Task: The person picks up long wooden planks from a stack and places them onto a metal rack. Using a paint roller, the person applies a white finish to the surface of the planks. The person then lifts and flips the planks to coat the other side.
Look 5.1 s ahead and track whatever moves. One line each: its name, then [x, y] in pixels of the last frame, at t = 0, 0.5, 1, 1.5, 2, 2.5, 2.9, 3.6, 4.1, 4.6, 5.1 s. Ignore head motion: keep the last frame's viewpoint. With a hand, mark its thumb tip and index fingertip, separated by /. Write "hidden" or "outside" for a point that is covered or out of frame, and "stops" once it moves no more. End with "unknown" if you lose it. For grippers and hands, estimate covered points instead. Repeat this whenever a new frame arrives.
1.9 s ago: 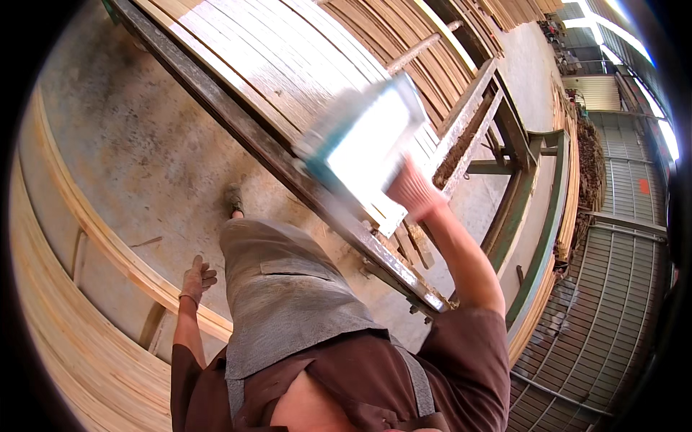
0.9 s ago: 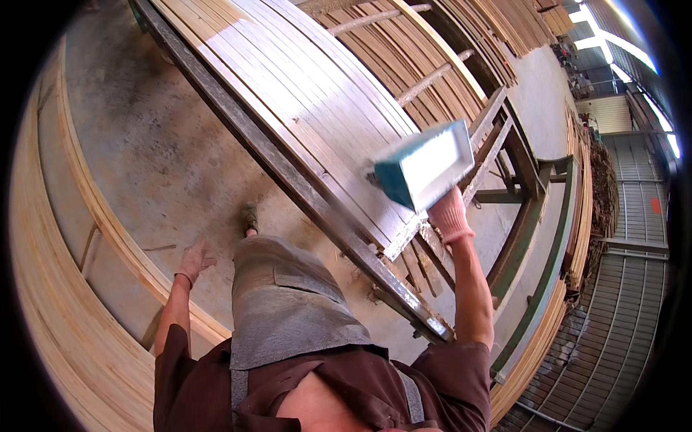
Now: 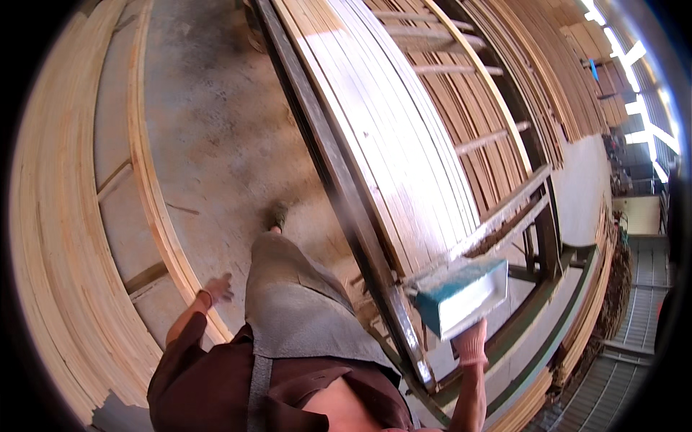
paint roller with teal hopper: [460, 297] [411, 164] outside outside [348, 50] [376, 66] outside outside outside outside outside
left hand: [231, 274]/[230, 284] [200, 228]/[210, 245] [179, 127]/[188, 143] [163, 100]/[170, 116] [190, 39]/[190, 55] [199, 43]/[196, 58] [187, 29]/[185, 40] outside [158, 6]/[162, 8] outside outside/[183, 0]
right hand: [448, 317]/[455, 300] [407, 199]/[406, 187] [313, 9]/[312, 9] outside [320, 63]/[334, 57] [348, 73]/[363, 74] outside outside outside outside outside

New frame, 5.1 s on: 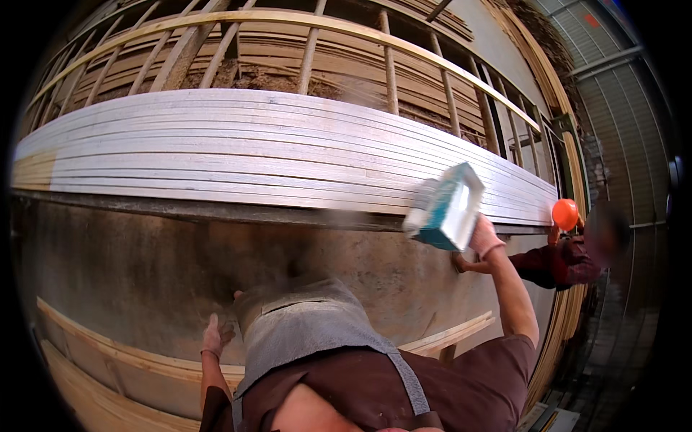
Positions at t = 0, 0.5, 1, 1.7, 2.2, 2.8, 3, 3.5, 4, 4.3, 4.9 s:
paint roller with teal hopper: [448, 208] [415, 159] [326, 100] [154, 87] [46, 136] hidden hidden hidden [71, 179] [90, 180] [82, 135]
left hand: [211, 315]/[225, 320] [209, 329]/[225, 333] [187, 339]/[200, 339] [139, 341]/[156, 343] [80, 320]/[90, 317] [42, 271]/[49, 270] [45, 290]/[49, 287] [48, 294]/[58, 296] [43, 271]/[52, 279] [40, 261]/[51, 270] [40, 271]/[50, 280]
right hand: [462, 226]/[461, 219] [427, 184]/[424, 179] [338, 128]/[332, 115] [160, 113]/[161, 104] [51, 143]/[51, 142] unknown

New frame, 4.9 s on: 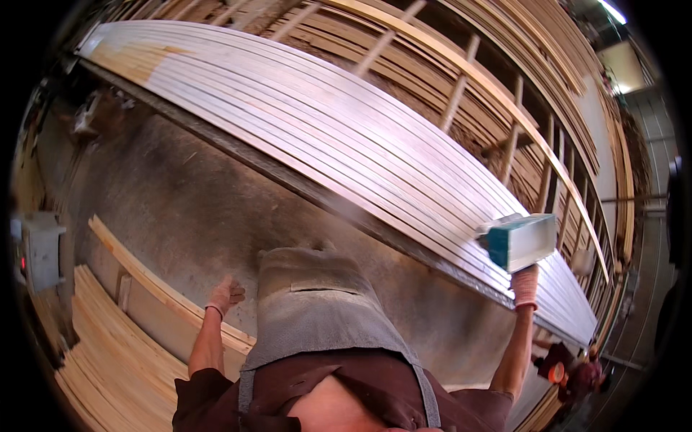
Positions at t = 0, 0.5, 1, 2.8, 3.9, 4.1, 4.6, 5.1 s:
paint roller with teal hopper: [519, 241] [320, 81] [239, 53] [156, 80] [136, 13] [117, 20] [107, 43] [94, 35]
left hand: [228, 275]/[238, 285] [207, 289]/[223, 298] [161, 270]/[179, 280] [112, 167]/[122, 176] [99, 187]/[110, 192] [91, 192]/[103, 199] [97, 179]/[109, 188] [86, 167]/[96, 173]
right hand: [511, 270]/[512, 263] [346, 111]/[348, 109] [269, 78]/[267, 71] [183, 100]/[189, 97] [146, 21]/[153, 14] [127, 26]/[132, 23] [118, 47]/[121, 45] [98, 41]/[103, 37]

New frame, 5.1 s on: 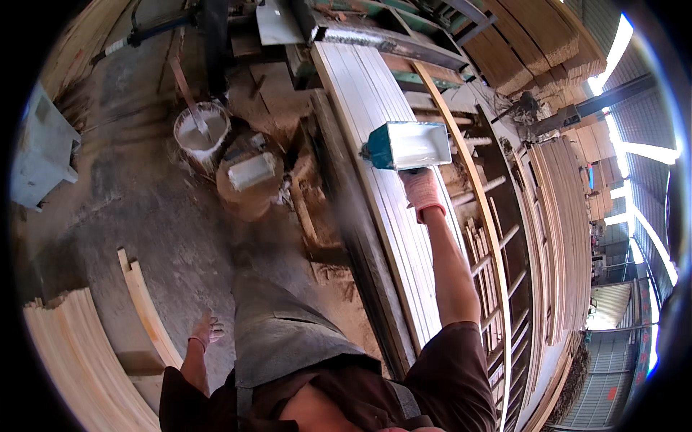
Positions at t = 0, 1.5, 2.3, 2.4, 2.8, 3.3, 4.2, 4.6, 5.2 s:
paint roller with teal hopper: [409, 146] [241, 157] [262, 159] [262, 159] [262, 159] [262, 159] hidden hidden hidden
bundle of white-edged planks: hidden hidden [449, 258] [449, 258] [449, 258] [432, 227] [468, 207] [496, 214] [491, 209]
left hand: [209, 309]/[218, 319] [170, 316]/[185, 330] [241, 226]/[237, 243] [247, 237]/[241, 251] [241, 253]/[232, 260] [232, 162]/[228, 160] [437, 209]/[469, 189] [447, 197]/[476, 181] [464, 175]/[451, 186]
right hand: [398, 171]/[403, 170] [250, 189]/[263, 189] [479, 277]/[476, 273] [493, 266]/[487, 266] [481, 236]/[482, 239] [446, 240]/[432, 255] [465, 235]/[449, 249] [467, 246]/[455, 255] [472, 240]/[469, 238]

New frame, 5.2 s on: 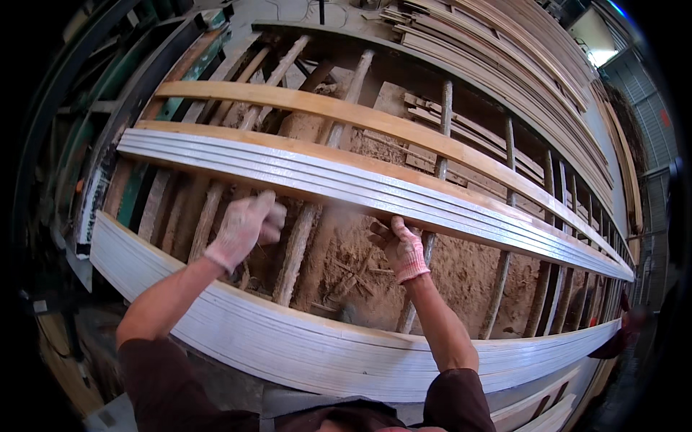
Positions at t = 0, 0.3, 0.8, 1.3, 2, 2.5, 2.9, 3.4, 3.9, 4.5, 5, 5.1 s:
long bare wooden plank: [400, 127] [400, 127] [400, 127] [400, 127] [400, 127] [337, 105] [392, 58] [448, 97] stops
bundle of white-edged planks: [362, 186] [349, 165] [340, 148] [328, 205] [327, 182] [322, 170] [374, 89] [437, 118] stops
bundle of white-edged planks: [330, 346] [330, 346] [330, 346] [330, 346] [330, 346] [330, 346] [330, 346] [250, 339] [214, 303] [330, 275] [379, 179] [380, 173]
left hand: [274, 192]/[284, 213] [249, 147]/[274, 156] [271, 125]/[280, 133] [257, 190]/[271, 200] [268, 184]/[275, 194] [279, 182]/[288, 189] [229, 141]/[281, 167] [251, 343]/[230, 271] [282, 300]/[277, 247] [277, 286]/[267, 264] [317, 169]/[309, 167] [322, 164]/[312, 161]
right hand: [396, 217]/[393, 208] [405, 195]/[397, 195] [411, 183]/[400, 179] [393, 240]/[384, 240] [392, 230]/[387, 232] [394, 219]/[390, 223] [407, 138]/[402, 148] [352, 314]/[358, 325] [364, 267]/[362, 284] [392, 308]/[403, 305] [399, 221]/[402, 228] [401, 210]/[393, 217]

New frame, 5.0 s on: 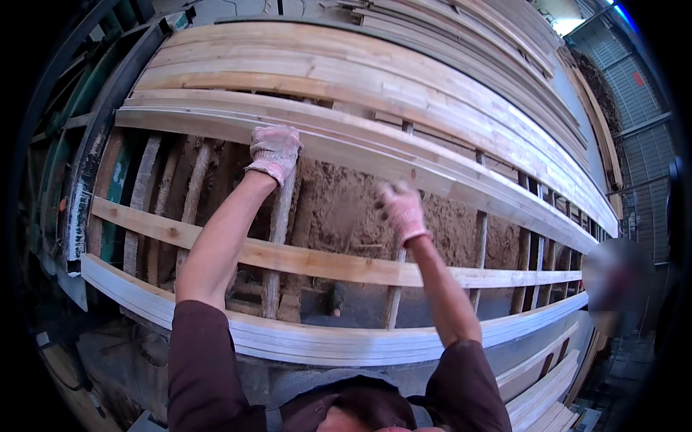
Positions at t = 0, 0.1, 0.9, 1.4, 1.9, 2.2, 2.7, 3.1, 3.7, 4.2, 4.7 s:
bundle of white-edged planks: [351, 143] [352, 139] [322, 170] [326, 201] [303, 203] [278, 188] [240, 199] stops
long bare wooden plank: [330, 266] [330, 266] [330, 266] [304, 260] [280, 256] [268, 222] [178, 279] stops
bundle of white-edged planks: [319, 345] [319, 345] [319, 345] [319, 345] [319, 345] [319, 345] [319, 345] [251, 329] [290, 276] [363, 239] [261, 222]
left hand: [292, 147]/[284, 147] [296, 143]/[287, 141] [256, 296]/[240, 287] [256, 285]/[240, 275] [257, 272]/[247, 272] [261, 232]/[253, 233] [264, 267]/[262, 263] [264, 358]/[274, 357] [271, 291]/[273, 297] [229, 268]/[241, 268] [202, 218]/[228, 203]
right hand: [376, 187]/[380, 194] [376, 176]/[369, 185] [386, 189]/[375, 190] [364, 259]/[377, 228] [347, 267]/[357, 224] [357, 269]/[362, 233] [347, 282]/[349, 268] [336, 318]/[353, 316] [339, 328]/[339, 322] [366, 271]/[360, 255] [363, 255]/[359, 236]

